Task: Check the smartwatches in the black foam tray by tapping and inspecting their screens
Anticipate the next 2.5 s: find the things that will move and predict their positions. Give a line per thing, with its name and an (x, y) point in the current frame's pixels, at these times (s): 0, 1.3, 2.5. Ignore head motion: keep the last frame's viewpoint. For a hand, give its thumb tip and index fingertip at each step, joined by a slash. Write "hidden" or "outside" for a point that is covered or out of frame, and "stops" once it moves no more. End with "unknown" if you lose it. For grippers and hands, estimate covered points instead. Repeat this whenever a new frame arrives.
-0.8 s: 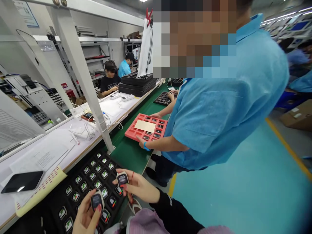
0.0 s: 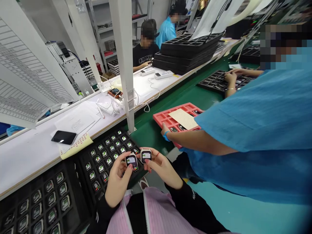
smartwatch body with square screen: (131, 161) (114, 123) (102, 116)
smartwatch body with square screen: (146, 155) (137, 122) (124, 114)
left hand: (131, 164)/(129, 153) (122, 131)/(114, 117) (111, 123)/(100, 108)
right hand: (143, 159)/(140, 150) (143, 118)/(131, 116) (125, 121)/(116, 105)

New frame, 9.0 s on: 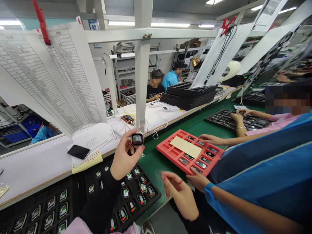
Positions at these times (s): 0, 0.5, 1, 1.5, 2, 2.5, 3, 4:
smartwatch body with square screen: (137, 139) (146, 162) (153, 166) (153, 167) (155, 168) (152, 167) (157, 171) (157, 173)
left hand: (143, 147)/(136, 132) (149, 168)/(145, 153) (156, 175)/(154, 157) (156, 175)/(155, 158) (157, 179)/(156, 158) (153, 174)/(152, 159) (158, 179)/(154, 160) (159, 183)/(153, 162)
right hand: (162, 178)/(161, 175) (154, 164)/(153, 165) (157, 165)/(155, 167) (158, 165)/(157, 168) (158, 166)/(158, 169) (163, 164)/(158, 163) (152, 170)/(153, 163) (160, 166)/(151, 162)

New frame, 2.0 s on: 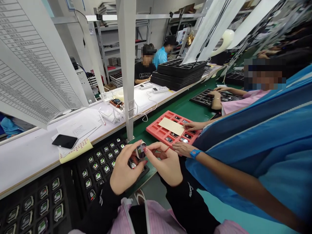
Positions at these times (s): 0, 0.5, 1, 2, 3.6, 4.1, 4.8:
smartwatch body with square screen: (141, 151) (139, 151) (145, 154) (145, 156) (110, 166) (111, 177) (103, 183)
left hand: (144, 160)/(143, 141) (140, 156)/(139, 143) (144, 161)/(141, 143) (146, 164)/(140, 145) (115, 170)/(108, 162) (112, 182)/(111, 175) (124, 175)/(122, 166)
right hand: (145, 148)/(144, 151) (149, 146)/(145, 145) (139, 153)/(140, 145) (147, 148)/(138, 145) (158, 161)/(153, 155) (147, 162)/(144, 158) (151, 164)/(148, 159)

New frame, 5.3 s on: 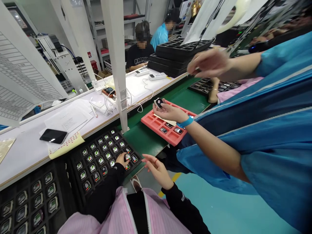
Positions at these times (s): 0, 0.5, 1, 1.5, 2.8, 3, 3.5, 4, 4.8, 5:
smartwatch body with square screen: (127, 157) (126, 155) (117, 158) (123, 160) (133, 161) (133, 162) (136, 165) (97, 118) (78, 102) (78, 113)
left hand: (128, 161)/(127, 154) (131, 161)/(126, 151) (126, 164)/(121, 151) (130, 165)/(125, 152) (134, 167)/(130, 154) (134, 168)/(130, 154) (136, 168)/(132, 154) (112, 123)/(104, 108) (100, 107)/(90, 92) (105, 119)/(95, 103)
right hand: (146, 160)/(142, 155) (134, 163)/(132, 153) (125, 161)/(126, 158) (129, 162)/(130, 160) (133, 161)/(131, 162) (134, 161)/(132, 162) (139, 156)/(137, 158) (142, 157)/(138, 154) (140, 159)/(137, 155) (139, 158)/(138, 150)

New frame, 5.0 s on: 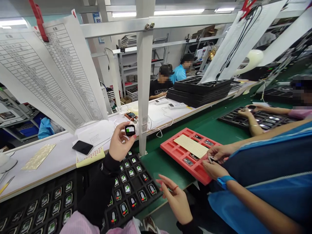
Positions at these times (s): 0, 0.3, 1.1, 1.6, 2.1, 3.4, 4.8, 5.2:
smartwatch body with square screen: (130, 131) (140, 156) (142, 146) (146, 148) (150, 150) (150, 171) (144, 169) (148, 166)
clear screen protector film: (158, 179) (158, 181) hidden hidden hidden hidden (165, 160) hidden
left hand: (137, 137)/(130, 125) (146, 162)/(141, 149) (144, 152)/(141, 140) (148, 153)/(144, 140) (152, 156)/(146, 144) (153, 179)/(147, 160) (149, 176)/(142, 160) (152, 173)/(147, 158)
right hand: (161, 183)/(159, 175) (161, 180)/(158, 178) (149, 150)/(145, 150) (158, 148)/(155, 150) (157, 154)/(154, 155) (158, 169)/(149, 168) (171, 161)/(167, 154) (157, 166)/(154, 165)

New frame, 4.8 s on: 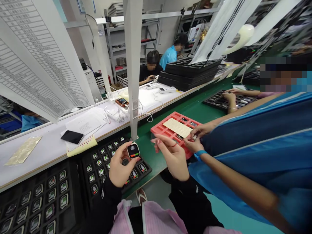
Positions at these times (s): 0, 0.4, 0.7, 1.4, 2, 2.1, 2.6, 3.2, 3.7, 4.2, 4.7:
smartwatch body with square screen: (133, 151) (137, 148) (138, 149) (137, 150) (136, 150) (137, 150) (137, 155) (132, 153) (133, 154) (133, 149) (134, 151)
clear screen protector film: (154, 140) hidden hidden hidden hidden hidden hidden hidden (138, 146) (135, 151) (135, 151)
left hand: (138, 157)/(132, 143) (141, 154)/(136, 140) (142, 156)/(137, 142) (141, 155)/(137, 141) (140, 157)/(138, 143) (141, 159)/(137, 143) (142, 165)/(137, 147) (138, 162)/(131, 146) (137, 161)/(132, 147) stops
right hand: (159, 140)/(155, 135) (145, 147)/(143, 146) (141, 146)/(141, 148) (141, 146)/(139, 148) (140, 147)/(139, 147) (141, 146)/(140, 144) (139, 146)/(136, 149) (137, 159)/(136, 156) (143, 152)/(141, 153) (138, 151)/(138, 153) (137, 150)/(138, 152)

